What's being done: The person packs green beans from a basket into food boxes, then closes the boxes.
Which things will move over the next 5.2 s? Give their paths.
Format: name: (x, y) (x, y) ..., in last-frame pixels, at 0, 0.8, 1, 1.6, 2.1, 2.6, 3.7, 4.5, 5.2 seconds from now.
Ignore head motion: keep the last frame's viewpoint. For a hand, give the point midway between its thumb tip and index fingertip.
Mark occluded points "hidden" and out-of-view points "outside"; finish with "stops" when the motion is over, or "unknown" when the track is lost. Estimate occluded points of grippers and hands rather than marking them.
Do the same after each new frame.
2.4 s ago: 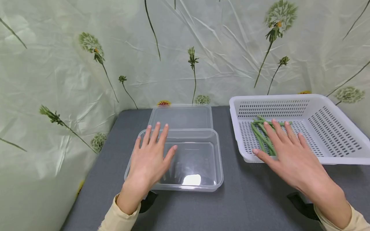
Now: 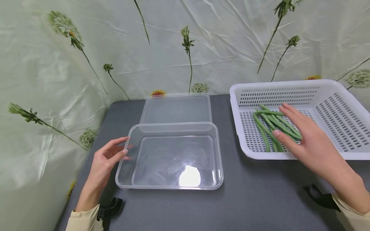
green bean: (273, 113) (273, 113) (273, 113) (273, 113) (273, 113) (273, 113) (283, 117) (300, 109) (298, 105)
right hand: (277, 121) (298, 117) (300, 117) (289, 105) (280, 103) (278, 106) (276, 113) (293, 104) (293, 101)

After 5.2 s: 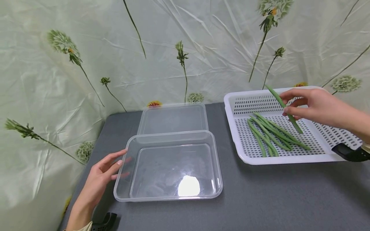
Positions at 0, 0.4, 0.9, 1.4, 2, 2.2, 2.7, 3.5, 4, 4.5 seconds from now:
green bean: (286, 109) (277, 114) (263, 121) (241, 133) (208, 148) (199, 150) (190, 156) (179, 172) stops
right hand: (283, 106) (274, 112) (262, 116) (240, 128) (206, 145) (196, 148) (185, 152) (185, 154) (189, 155) (198, 155)

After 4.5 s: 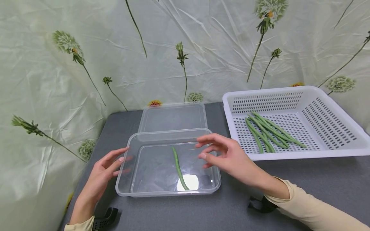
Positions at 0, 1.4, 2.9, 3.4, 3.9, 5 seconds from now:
green bean: (274, 126) (274, 126) (274, 126) (274, 126) (273, 125) (275, 118)
right hand: (198, 151) (254, 116) (264, 120) (262, 124) (264, 124) (272, 115)

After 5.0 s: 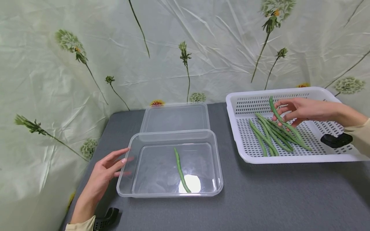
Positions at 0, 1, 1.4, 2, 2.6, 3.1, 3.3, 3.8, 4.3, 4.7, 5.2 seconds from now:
green bean: (281, 121) (279, 117) (270, 124) (252, 136) (229, 152) (211, 155) (205, 155) (198, 161) (184, 168) stops
right hand: (277, 117) (274, 110) (267, 114) (248, 123) (222, 146) (206, 148) (200, 150) (191, 153) (192, 153) (194, 152) (209, 151)

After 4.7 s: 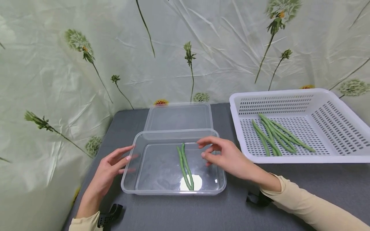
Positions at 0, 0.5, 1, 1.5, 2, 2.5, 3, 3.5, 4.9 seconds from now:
green bean: (269, 138) (269, 138) (269, 138) (269, 138) (269, 138) (269, 138) (269, 138) (271, 135) (279, 121)
right hand: (198, 151) (213, 150) (236, 139) (255, 126) (263, 129) (263, 130) (260, 133) (261, 129) (272, 112)

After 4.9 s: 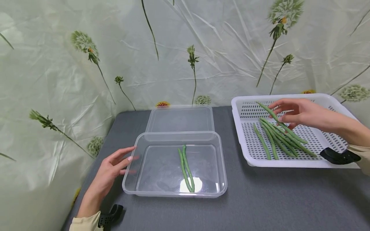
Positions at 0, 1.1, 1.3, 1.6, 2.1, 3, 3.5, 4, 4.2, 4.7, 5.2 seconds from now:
green bean: (281, 123) (251, 134) (244, 136) (226, 140) (206, 152) (197, 164) (195, 168) stops
right hand: (274, 115) (246, 123) (240, 125) (222, 131) (199, 141) (190, 151) (191, 151) (195, 152) (199, 152) (224, 143) (249, 130)

